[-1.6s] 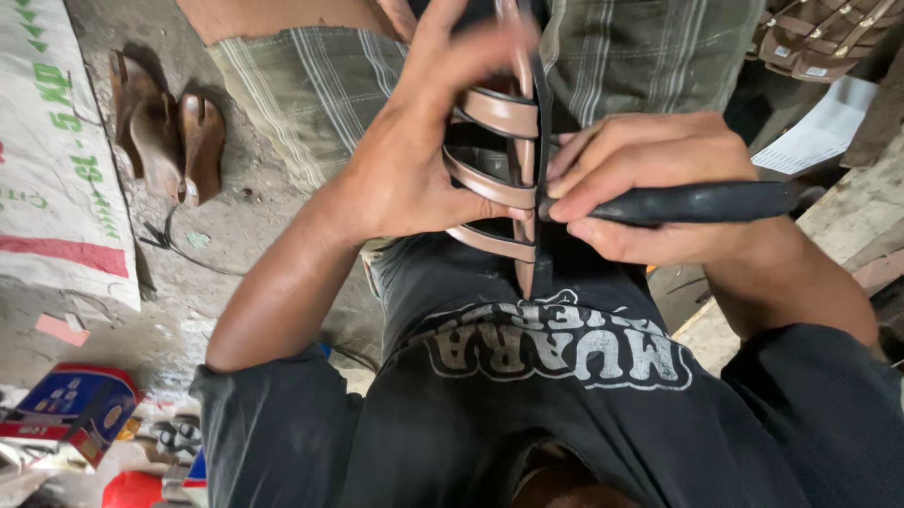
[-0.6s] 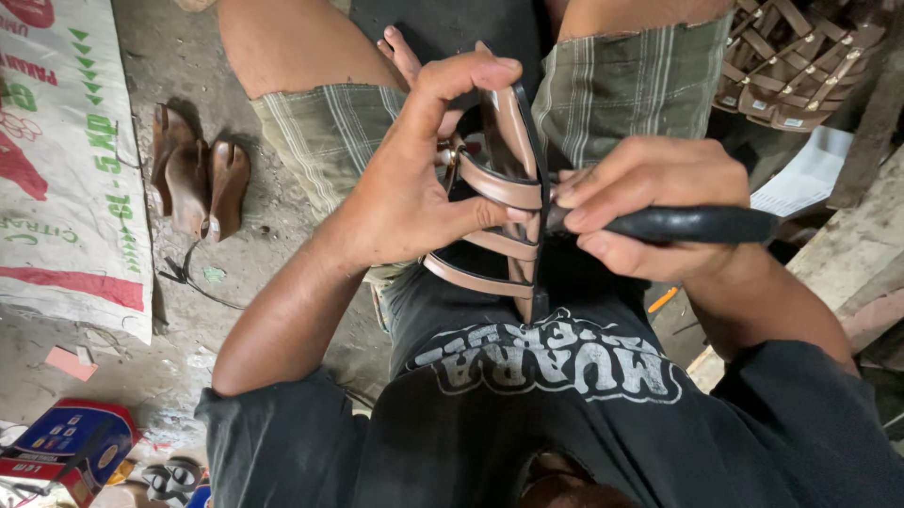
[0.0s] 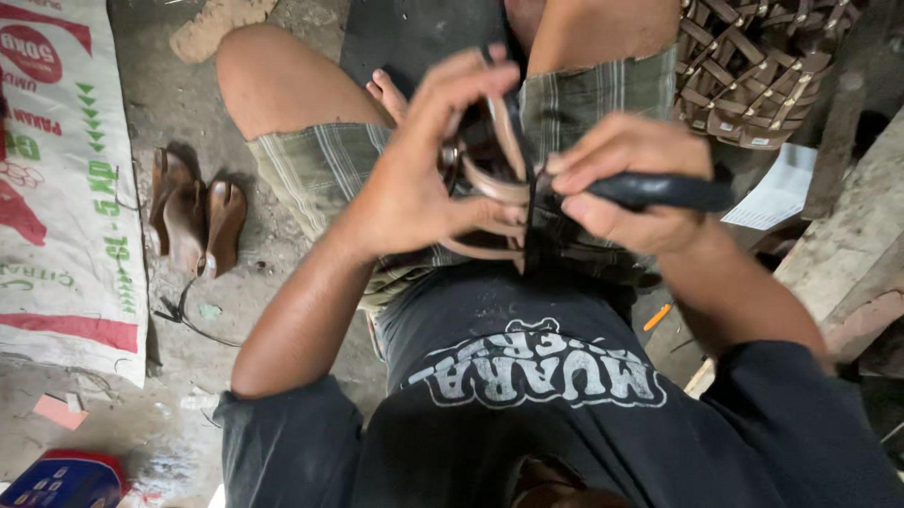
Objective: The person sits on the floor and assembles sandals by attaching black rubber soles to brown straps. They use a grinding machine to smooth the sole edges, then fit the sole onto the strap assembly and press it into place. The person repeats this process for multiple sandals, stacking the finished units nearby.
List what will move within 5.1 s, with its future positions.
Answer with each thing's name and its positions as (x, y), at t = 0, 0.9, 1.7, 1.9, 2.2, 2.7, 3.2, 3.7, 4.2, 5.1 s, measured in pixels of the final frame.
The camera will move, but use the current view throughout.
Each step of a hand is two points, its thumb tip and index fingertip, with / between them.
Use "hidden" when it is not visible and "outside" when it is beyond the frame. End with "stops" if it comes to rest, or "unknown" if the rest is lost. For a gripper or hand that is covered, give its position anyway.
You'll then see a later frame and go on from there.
brown strappy sandal with black sole: (497, 176) (507, 184) (519, 202) (496, 171) (490, 217) (501, 269) (496, 278) (497, 248) (506, 265) (492, 238)
black-handled hammer: (643, 190) (660, 214) (699, 193) (677, 237) (633, 253) (609, 275) (611, 298) (611, 287) (626, 284) (608, 297)
left hand: (517, 209)/(493, 77) (535, 212)/(528, 136) (553, 209)/(541, 155) (524, 238)/(523, 96) (512, 258)/(524, 160) (508, 298)/(531, 237) (518, 323)/(530, 248) (511, 323)/(529, 230) (522, 298)/(538, 233) (519, 309)/(507, 190)
right hand: (567, 201)/(565, 181) (582, 213)/(580, 201) (607, 229)/(597, 206) (597, 247)/(588, 224) (561, 260)/(559, 249) (543, 289)/(546, 281) (548, 314)/(548, 306) (558, 318)/(550, 304) (561, 324)/(556, 273) (551, 312)/(551, 296)

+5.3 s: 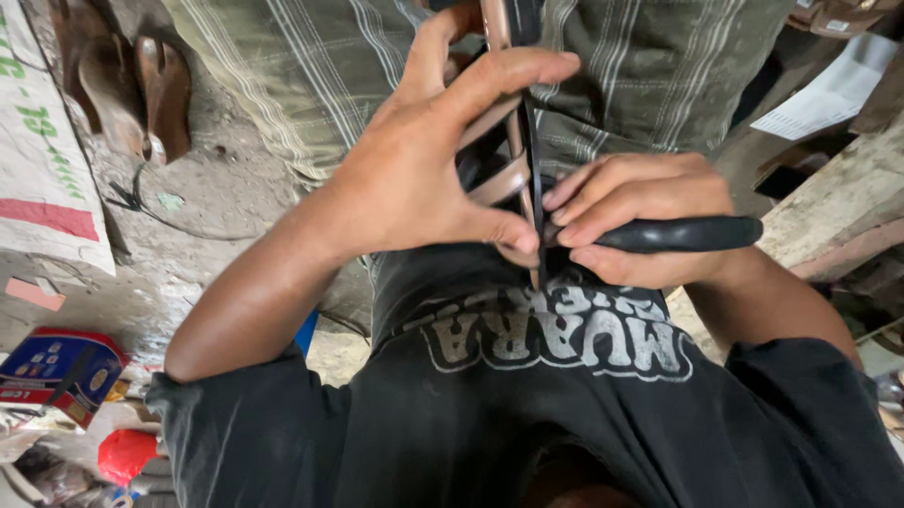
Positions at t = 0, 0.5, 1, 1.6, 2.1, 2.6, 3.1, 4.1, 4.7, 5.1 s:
brown strappy sandal with black sole: (508, 148) (507, 154) (506, 133) (485, 154) (483, 149) (471, 145) (481, 140) (478, 143) (488, 145) (505, 95)
black-handled hammer: (653, 234) (672, 195) (650, 213) (664, 192) (651, 189) (645, 167) (657, 144) (681, 95) (693, 88) (599, 148)
left hand: (530, 244)/(550, 76) (517, 234)/outside (520, 244)/(529, 27) (465, 167)/outside (490, 194)/outside (480, 184)/outside (503, 162)/outside (476, 119)/outside (491, 131)/outside (528, 75)/outside
right hand: (573, 246)/(575, 229) (589, 232)/(586, 211) (569, 242)/(566, 225) (582, 221)/(579, 202) (565, 227)/(555, 207) (549, 199)/(548, 180) (555, 196)/(551, 175) (564, 143)/(557, 119) (565, 151)/(557, 122) (615, 147)/(590, 74)

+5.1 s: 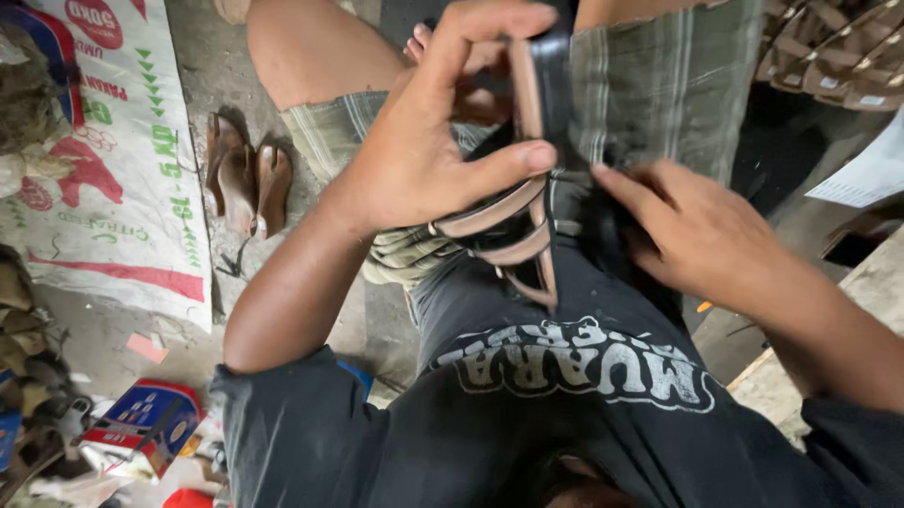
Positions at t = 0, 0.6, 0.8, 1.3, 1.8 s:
brown strappy sandal with black sole: (516, 183) (654, 97) (639, 108) (646, 102) (642, 99)
black-handled hammer: (610, 219) (676, 205) stops
left hand: (534, 170)/(516, 48) (543, 97)/(558, 23) (575, 111)/(591, 57) (578, 90)/(602, 46) (586, 83)/(612, 47)
right hand: (630, 218)/(599, 163) (762, 145)/(775, 99) (721, 129)/(731, 109) (689, 86)/(681, 113) (710, 107)/(690, 115)

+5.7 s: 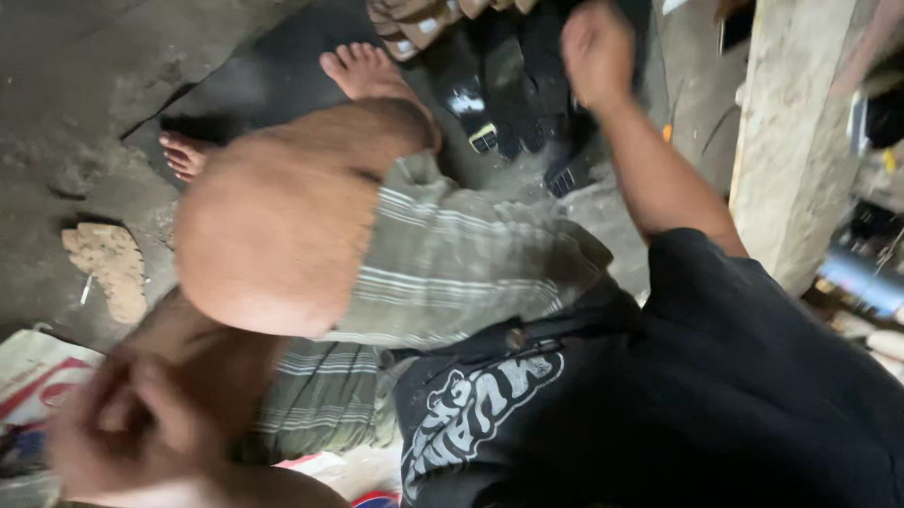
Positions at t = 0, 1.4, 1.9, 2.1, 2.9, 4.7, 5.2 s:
black rubber sole: hidden hidden outside outside outside outside (398, 176)
left hand: (169, 367)/(137, 360) outside outside outside outside outside (329, 213)/(347, 203)
right hand: (577, 12)/(571, 17) outside outside outside unknown

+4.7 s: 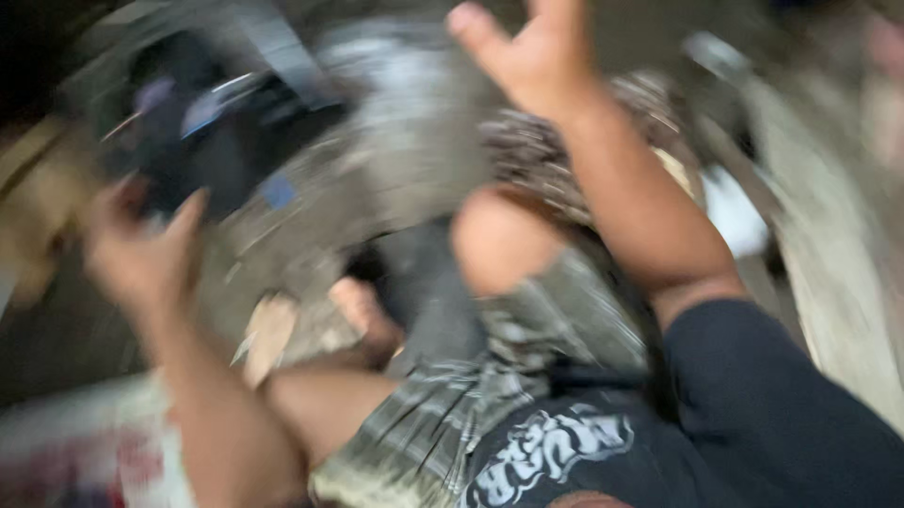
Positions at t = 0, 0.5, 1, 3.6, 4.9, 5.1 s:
black rubber sole: (191, 155) (523, 288) (522, 277) (522, 277) (535, 253) (646, 173)
brown strappy sandal upper with tan underside: hidden hidden hidden (207, 133) (518, 376) (505, 368)
left hand: (196, 202)/(138, 186) (477, 295)/(485, 299) (515, 291)/(503, 235) (98, 174)/(46, 153) (463, 344)/(430, 313) (454, 333)/(427, 307)

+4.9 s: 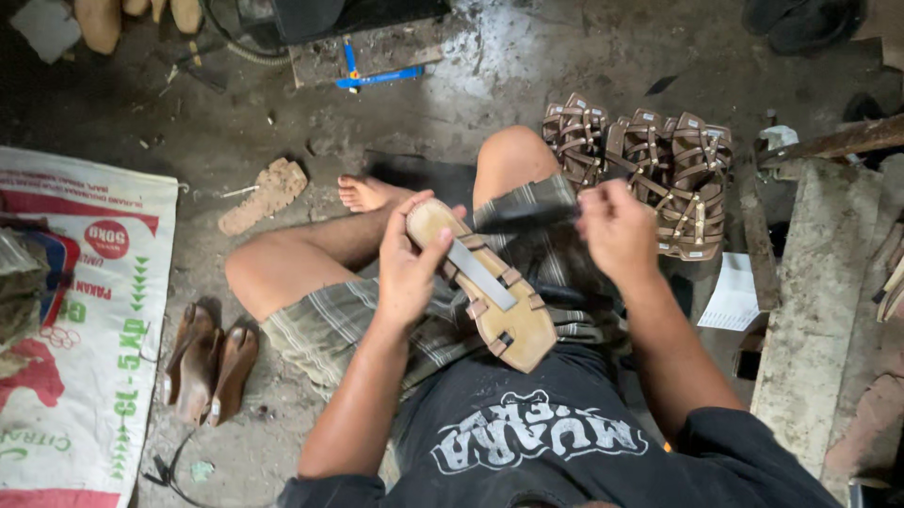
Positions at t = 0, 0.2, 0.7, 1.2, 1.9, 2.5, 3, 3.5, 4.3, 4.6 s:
black rubber sole: (544, 212) (675, 158) (535, 295) (513, 294) (502, 305) (494, 309) (474, 271) (557, 256) (536, 263) (539, 271)
brown strappy sandal upper with tan underside: (480, 282) (472, 271) (467, 271) (463, 301) (459, 291) (458, 296) (473, 228) (519, 238) (507, 241) (509, 256)
left hand: (447, 229)/(431, 193) (444, 217)/(431, 185) (432, 247)/(449, 197) (433, 267)/(458, 217) (471, 276)/(454, 227) (465, 281)/(454, 236) (377, 266)/(359, 233) (517, 307)/(504, 279) (497, 282)/(471, 229) (507, 291)/(505, 252)
right hand: (590, 193)/(597, 192) (662, 180)/(722, 153) (541, 265)/(531, 235) (512, 269)/(508, 241) (500, 285)/(499, 250) (492, 293)/(477, 249) (551, 297)/(548, 275) (563, 236)/(573, 225) (561, 232)/(565, 222) (548, 261)/(552, 243)

